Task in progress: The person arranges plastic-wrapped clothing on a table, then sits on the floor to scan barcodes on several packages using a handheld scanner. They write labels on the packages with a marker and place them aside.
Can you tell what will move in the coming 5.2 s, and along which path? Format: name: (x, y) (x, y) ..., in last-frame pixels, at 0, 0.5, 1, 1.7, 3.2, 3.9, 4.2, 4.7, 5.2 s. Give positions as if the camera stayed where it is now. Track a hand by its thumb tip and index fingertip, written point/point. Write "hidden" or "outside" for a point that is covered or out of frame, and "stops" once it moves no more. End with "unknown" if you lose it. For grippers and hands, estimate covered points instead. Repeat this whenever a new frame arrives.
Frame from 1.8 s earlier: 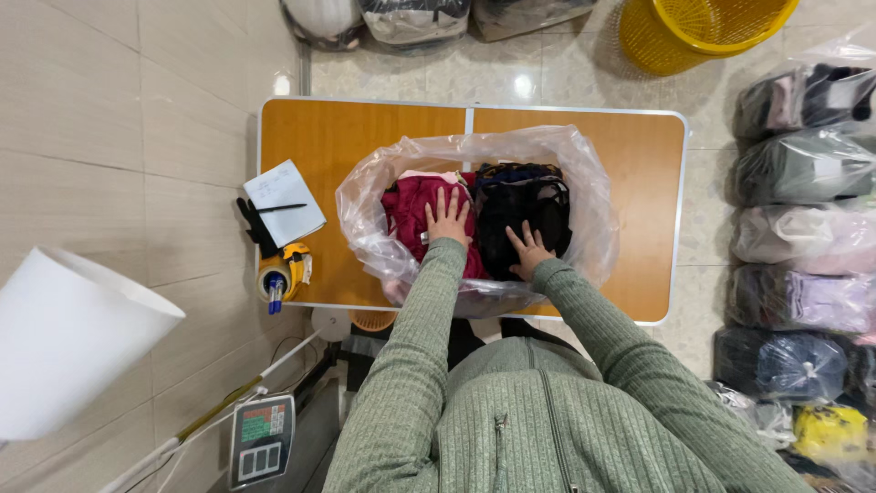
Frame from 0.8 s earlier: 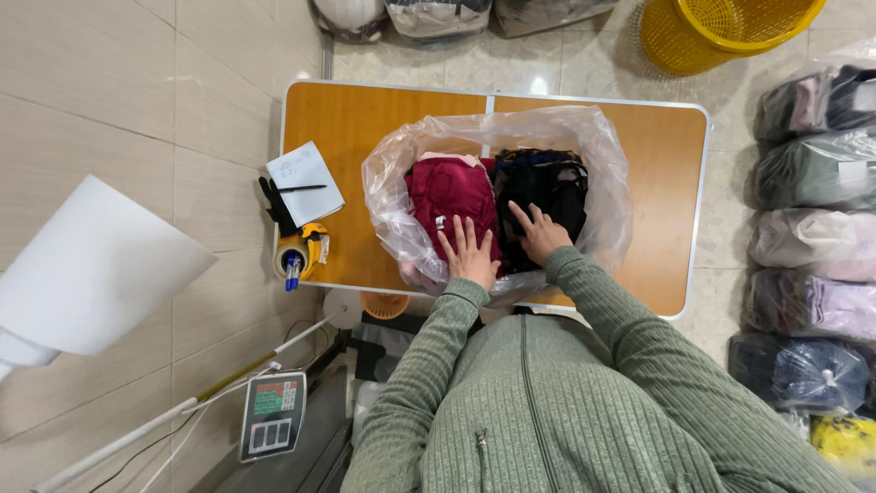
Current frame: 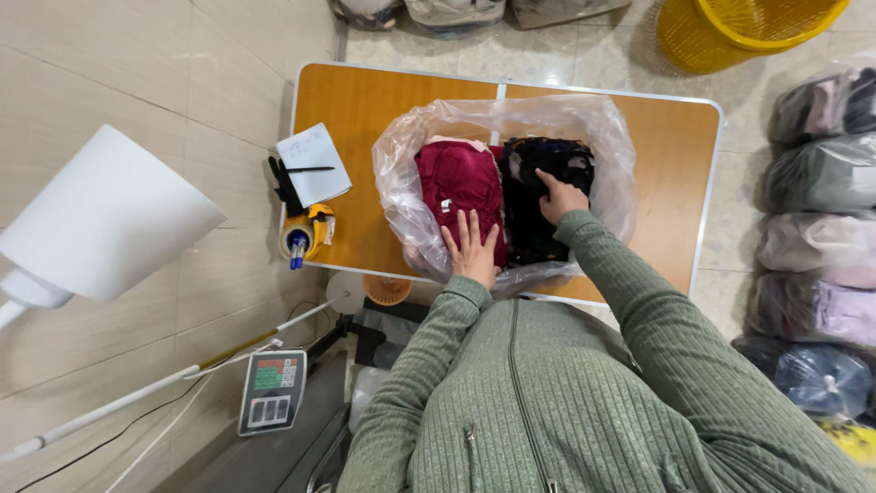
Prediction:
left hand: (499, 271)/(495, 225) (511, 268)/(511, 222) (500, 269)/(499, 225) (504, 247)/(511, 220) (506, 270)/(512, 228) (504, 275)/(506, 235) (503, 280)/(504, 239) (435, 208)/(372, 185) (370, 158)/(385, 160)
right hand: (546, 198)/(539, 172) (546, 221)/(536, 181) (553, 206)/(537, 181) (552, 207)/(538, 166) (522, 200)/(526, 167) (517, 261)/(516, 229) (516, 255)/(512, 223) (586, 187)/(645, 136) (651, 137)/(640, 143)

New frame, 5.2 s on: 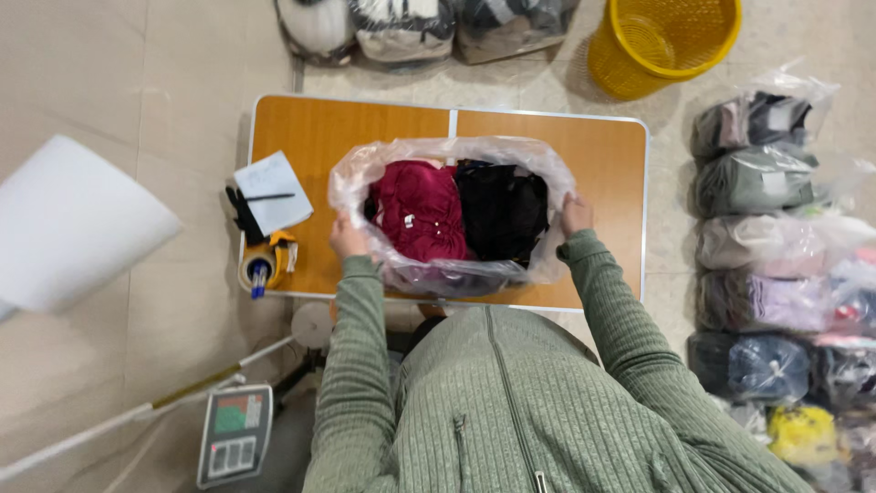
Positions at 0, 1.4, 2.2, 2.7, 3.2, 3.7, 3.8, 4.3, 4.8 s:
clear plastic bag of red and black garments: (454, 215) (386, 189) (485, 288) stops
yellow tape dispenser: (268, 262) (268, 262) (268, 262) (268, 262) (268, 262) (284, 380) (288, 382) (287, 445) (445, 451)
pair of blue markers: (259, 281) (259, 281) (259, 281) (302, 346) (380, 300) (411, 296) (411, 296) (411, 296) hidden
left hand: (339, 206)/(351, 210) (473, 191)/(452, 150) (338, 296)/(312, 293) (343, 308)/(325, 309) (407, 288)/(390, 278) (360, 299)/(347, 298) (359, 301)/(353, 299) (389, 321)/(381, 321) (433, 348)/(404, 335)
right hand: (567, 187)/(560, 194) (513, 245)/(523, 217) (365, 334)/(343, 312) (403, 333)/(382, 309) (415, 330)/(395, 314) (435, 333)/(413, 322) (431, 341)/(412, 318) (397, 337)/(379, 310) (411, 343)/(422, 290)

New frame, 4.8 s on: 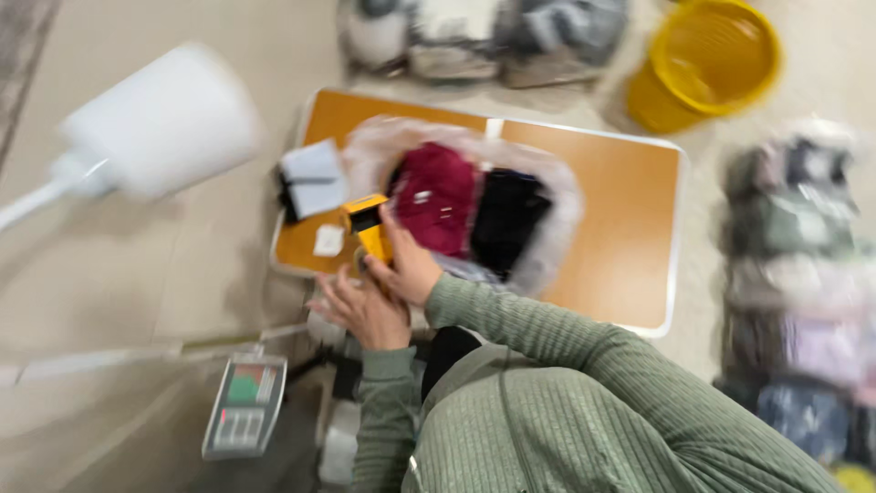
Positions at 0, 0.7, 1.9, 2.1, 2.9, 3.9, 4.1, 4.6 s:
yellow tape dispenser: (368, 230) (709, 286) outside outside outside outside outside outside
clear plastic bag of gray-green clothing: (791, 223) (791, 223) (791, 223) (791, 223) (791, 223) (839, 134) (842, 133) (833, 134)
left hand: (393, 277)/(363, 258) (689, 330)/(736, 282) outside outside outside outside outside outside
right hand: (369, 261)/(387, 204) (699, 289)/(745, 296) outside outside outside (855, 125)/(860, 132) (848, 134)/(852, 138) (829, 153)/(824, 160)

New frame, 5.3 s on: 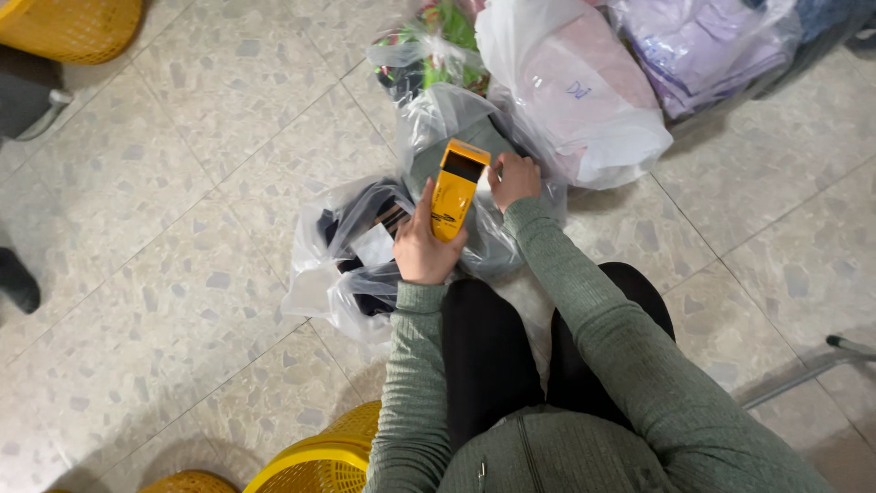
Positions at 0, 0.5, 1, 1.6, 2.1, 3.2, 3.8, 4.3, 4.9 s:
yellow tape dispenser: (456, 189) (484, 177) (485, 163) (504, 177) (483, 143) (349, 202) (341, 171) (378, 175) (439, 177)
clear plastic bag of gray-green clothing: (479, 185) (479, 185) (500, 205) (492, 225) (495, 208) (424, 166) (423, 177) (475, 177) (446, 173)
white paper label: (487, 177) (625, 195) hidden hidden hidden (470, 121) (504, 116) hidden hidden
left hand: (460, 232)/(427, 180) (490, 217)/(452, 165) (478, 209)/(454, 146) (496, 214)/(478, 155) (476, 185)/(463, 123) (374, 226)/(323, 203) (366, 199)/(312, 171) (404, 207)/(338, 173) (458, 207)/(410, 177)
right hand: (491, 172)/(498, 169) (610, 189)/(619, 207) (544, 219)/(541, 217) (506, 272)/(500, 246) (546, 263)/(538, 231) (479, 113)/(462, 103) (504, 111)/(483, 98) (482, 258)/(459, 237) (489, 169)/(488, 166)

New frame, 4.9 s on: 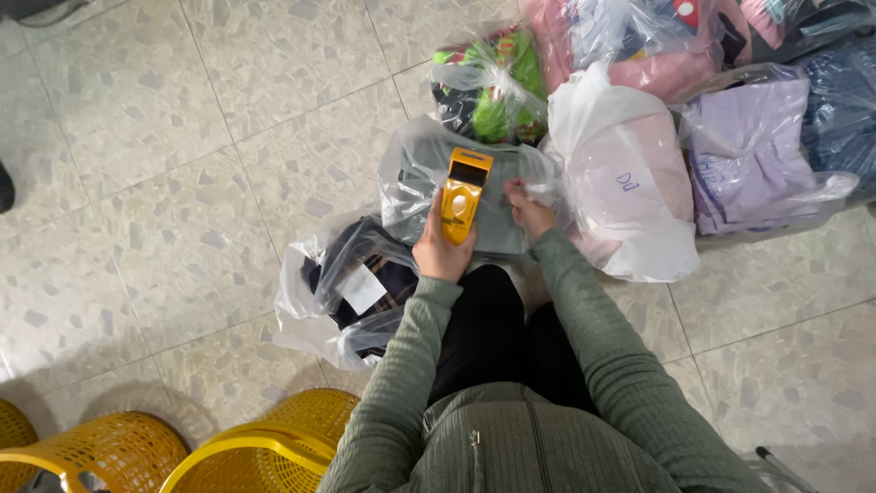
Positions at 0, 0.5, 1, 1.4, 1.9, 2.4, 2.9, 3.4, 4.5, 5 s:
yellow tape dispenser: (463, 194) (471, 179) (452, 194) (454, 200) (451, 187) (449, 190) (473, 174) (501, 232) (460, 110) (455, 130)
clear plastic bag of gray-green clothing: (468, 189) (472, 179) (472, 179) (455, 167) (472, 178) (471, 185) (474, 183) (472, 178) (472, 178) (455, 153)
left hand: (473, 226)/(435, 188) (480, 210)/(447, 172) (470, 221)/(426, 190) (467, 224)/(431, 199) (466, 209)/(433, 195) (465, 214)/(428, 196) (484, 205)/(452, 177) (494, 273)/(473, 225) (470, 124)/(441, 106) (465, 142)/(438, 129)
right hand: (505, 189)/(505, 186) (584, 269)/(586, 249) (498, 156)/(497, 112) (492, 126)/(483, 94) (486, 188)/(481, 170) (479, 195)/(475, 179) (499, 198)/(488, 178) (534, 194)/(522, 204) (475, 70)/(475, 79) (460, 120)/(471, 111)

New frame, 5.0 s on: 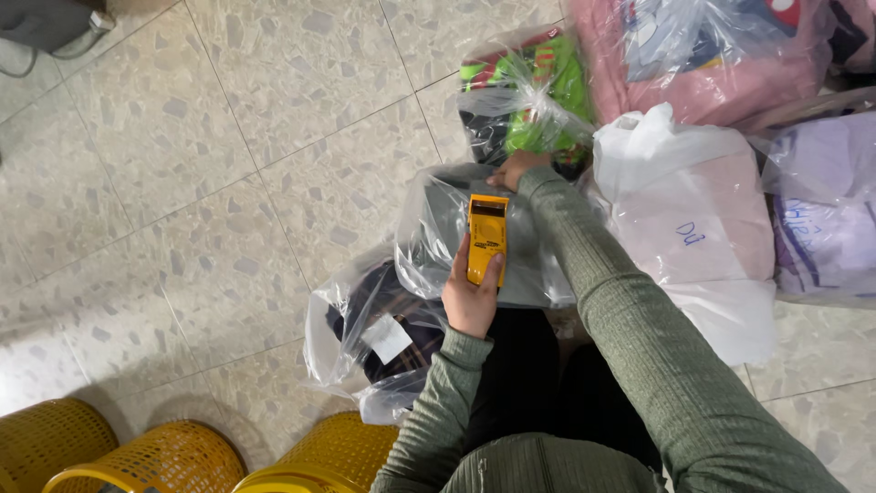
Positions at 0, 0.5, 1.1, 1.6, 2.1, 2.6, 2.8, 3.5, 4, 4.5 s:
yellow tape dispenser: (486, 240) (486, 240) (501, 280) (501, 329) (506, 371) (507, 360) (509, 361) (511, 367) (510, 361) (515, 343)
clear plastic bag of gray-green clothing: (486, 237) (507, 243) (501, 248) (504, 254) (504, 244) (511, 256) (514, 252) (521, 247) stops
left hand: (498, 258)/(465, 235) (493, 255)/(466, 234) (515, 305)/(480, 277) (515, 361)/(481, 327) (519, 401)/(491, 364) (521, 382)/(490, 350) (523, 384)/(492, 351) (527, 388)/(494, 355) (529, 382)/(491, 349) (542, 364)/(509, 327)
right hand: (491, 181)/(504, 167) (501, 319)/(508, 307) (507, 279)/(507, 259) (515, 284)/(504, 262) (519, 271)/(506, 247) (555, 285)/(526, 269) (540, 300)/(524, 291) (513, 295)/(532, 298) (511, 302)/(530, 294) (518, 297)/(528, 287)

